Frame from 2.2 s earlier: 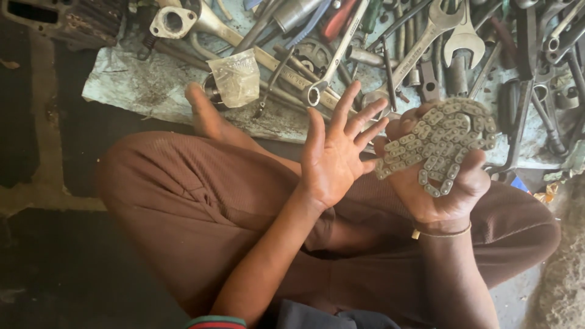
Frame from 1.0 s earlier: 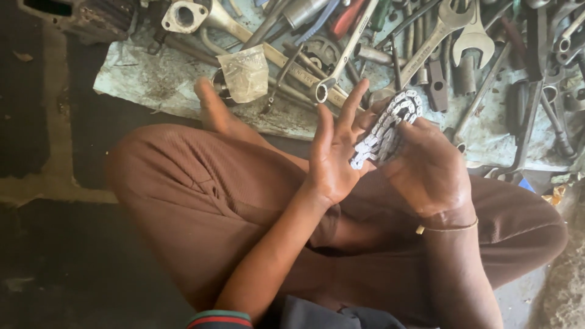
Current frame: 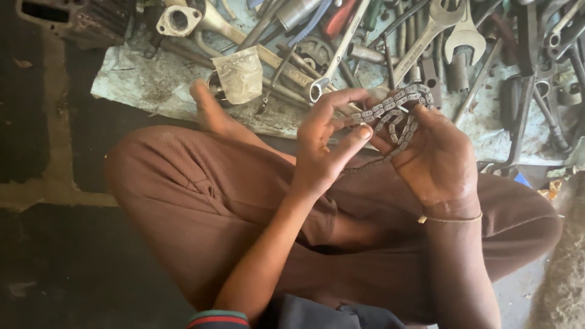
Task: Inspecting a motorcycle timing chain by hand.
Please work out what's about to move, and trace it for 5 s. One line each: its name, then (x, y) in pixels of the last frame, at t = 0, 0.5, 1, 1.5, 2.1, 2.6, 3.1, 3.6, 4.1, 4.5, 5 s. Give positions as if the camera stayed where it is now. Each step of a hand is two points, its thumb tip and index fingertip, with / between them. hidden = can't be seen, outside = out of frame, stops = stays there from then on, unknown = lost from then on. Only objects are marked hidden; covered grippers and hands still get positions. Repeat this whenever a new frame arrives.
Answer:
metal timing chain: (389, 115) (389, 114) (319, 123) (247, 115) (279, 95) (309, 114) (319, 95) (333, 104) (339, 129) (338, 117) (339, 106)
left hand: (363, 128)/(361, 93) (356, 115)/(357, 97) (267, 89)/(269, 76) (156, 89)/(162, 72) (151, 89)/(155, 73) (199, 88)/(191, 81) (163, 88)/(170, 65) (164, 92)/(170, 65) (202, 93)/(207, 72) (174, 95)/(175, 74) (171, 94)/(169, 72)
right hand: (425, 107)/(395, 93) (431, 99)/(399, 94) (360, 145)/(340, 139) (342, 170)/(332, 173) (391, 141)/(385, 117) (419, 121)/(413, 113) (460, 120)/(459, 110) (476, 122)/(490, 117) (459, 128)/(478, 119) (480, 122)/(494, 115) (481, 118)/(498, 113)

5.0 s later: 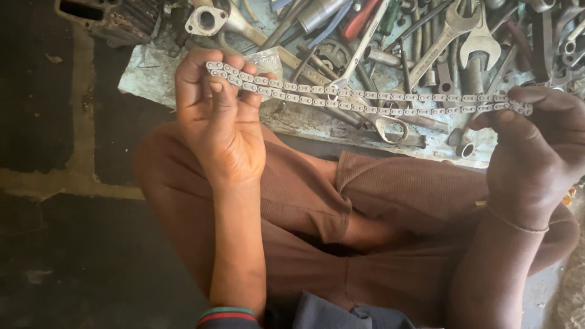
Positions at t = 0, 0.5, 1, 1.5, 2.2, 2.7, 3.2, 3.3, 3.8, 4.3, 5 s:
metal timing chain: (367, 101) (368, 101) (372, 123) (378, 77) (378, 92) (373, 92) (399, 97) (398, 94) (400, 95) (404, 101) (406, 86)
left hand: (219, 83)/(217, 65) (228, 80)/(221, 66) (242, 80)/(234, 68) (242, 78)/(231, 67) (222, 79)/(215, 65) (222, 79)/(219, 70) (251, 75)/(258, 73) (251, 74)/(256, 72) (257, 77)/(260, 72) (265, 82)/(268, 76) (252, 74)/(253, 64)
right hand: (507, 118)/(524, 112) (500, 115)/(516, 106) (503, 113)/(514, 105) (508, 113)/(519, 108) (527, 123)/(519, 129) (523, 117)/(524, 116) (561, 109)/(538, 104) (556, 113)/(534, 108) (552, 113)/(525, 116) (555, 117)/(530, 114) (563, 110)/(540, 106)

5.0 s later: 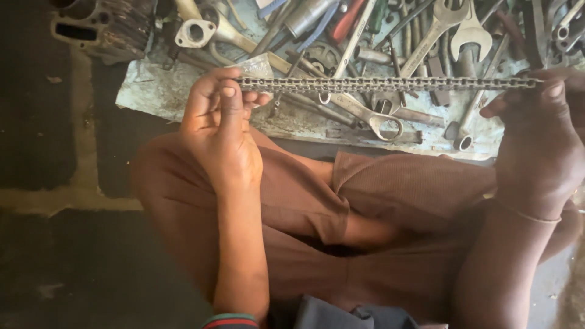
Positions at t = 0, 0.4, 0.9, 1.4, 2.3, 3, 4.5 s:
metal timing chain: (388, 84) (402, 92) (425, 101) (426, 97) (422, 103) (401, 105) (383, 133)
left hand: (233, 85)/(234, 74) (246, 88)/(247, 69) (260, 102)/(287, 78) (250, 98)/(261, 79) (262, 102)/(260, 86) (294, 112)/(292, 100) (327, 111)/(329, 98)
right hand: (554, 97)/(531, 94) (557, 104)/(552, 97) (551, 123)/(551, 107) (550, 112)/(556, 99) (563, 114)/(554, 103) (489, 113)/(502, 97) (455, 106)/(455, 94)

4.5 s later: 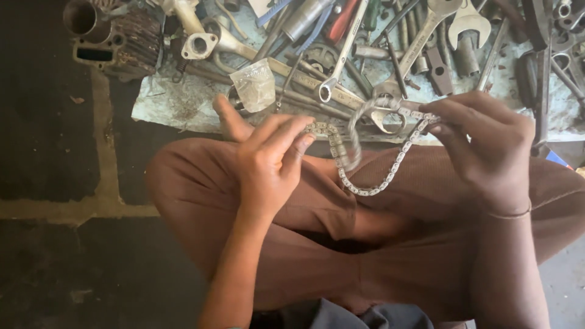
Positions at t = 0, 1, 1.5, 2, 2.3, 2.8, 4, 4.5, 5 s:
metal timing chain: (366, 146) (374, 107) (378, 156) (376, 138) (366, 84) (379, 79) (352, 161) (349, 170) (347, 166)
left hand: (309, 131)/(310, 118) (271, 128)/(269, 114) (282, 135)/(281, 121) (280, 133)/(280, 122) (282, 134)/(281, 122) (276, 145)/(274, 129) (311, 167)/(312, 155) (337, 173)/(335, 155) (341, 174)/(340, 152)
right hand: (438, 114)/(435, 103) (492, 100)/(484, 92) (481, 111)/(470, 99) (472, 111)/(466, 95) (468, 112)/(459, 95) (492, 118)/(495, 108) (413, 145)/(413, 138) (371, 171)/(369, 145) (363, 181)/(365, 150)

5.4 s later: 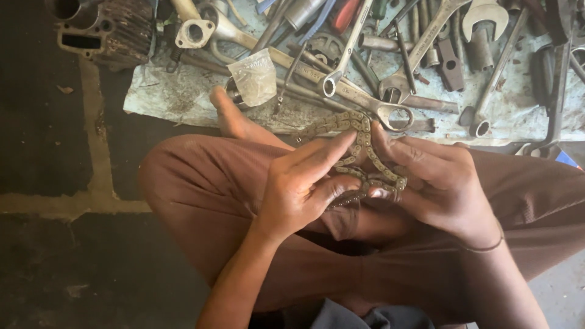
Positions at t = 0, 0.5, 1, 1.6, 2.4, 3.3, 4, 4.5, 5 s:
metal timing chain: (358, 154) (367, 155) (355, 145) (331, 130) (400, 170) (360, 139) (368, 125) (372, 127) (363, 128)
left hand: (358, 181)/(353, 131) (363, 193)/(359, 131) (357, 173)/(354, 127) (328, 142)/(324, 106) (374, 179)/(416, 137) (325, 137)/(324, 94) (303, 137)/(299, 110) (306, 138)/(302, 116) (301, 134)/(294, 116)
right hand: (386, 188)/(381, 135) (373, 195)/(368, 117) (372, 181)/(381, 108) (406, 147)/(438, 69) (390, 184)/(404, 108) (397, 166)/(381, 126) (433, 126)/(434, 105) (436, 127)/(437, 107) (429, 131)/(429, 112)

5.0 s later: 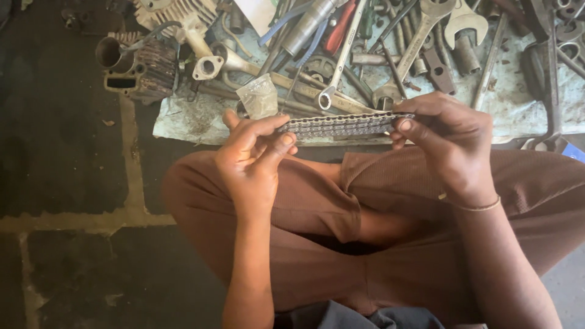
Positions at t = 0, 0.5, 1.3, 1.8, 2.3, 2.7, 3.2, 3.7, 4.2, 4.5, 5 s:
metal timing chain: (344, 125) (360, 124) (363, 132) (366, 124) (358, 127) (357, 129) (357, 131) (351, 133) (357, 136) (355, 139) (356, 146)
left hand: (292, 135)/(284, 120) (309, 143)/(302, 120) (318, 149)/(307, 134) (317, 143)/(309, 117) (308, 138)/(306, 122) (304, 140)/(304, 125) (300, 142)/(299, 129) (300, 144)/(295, 127) (313, 143)/(316, 137) (324, 145)/(327, 139) (340, 150)/(344, 136)
right hand: (403, 123)/(400, 106) (415, 115)/(414, 106) (413, 119)/(412, 110) (420, 110)/(421, 102) (412, 120)/(412, 109) (418, 118)/(416, 109) (416, 121)/(415, 112) (418, 121)/(417, 116) (409, 125)/(408, 120) (389, 133)/(388, 128) (374, 149)/(370, 137)

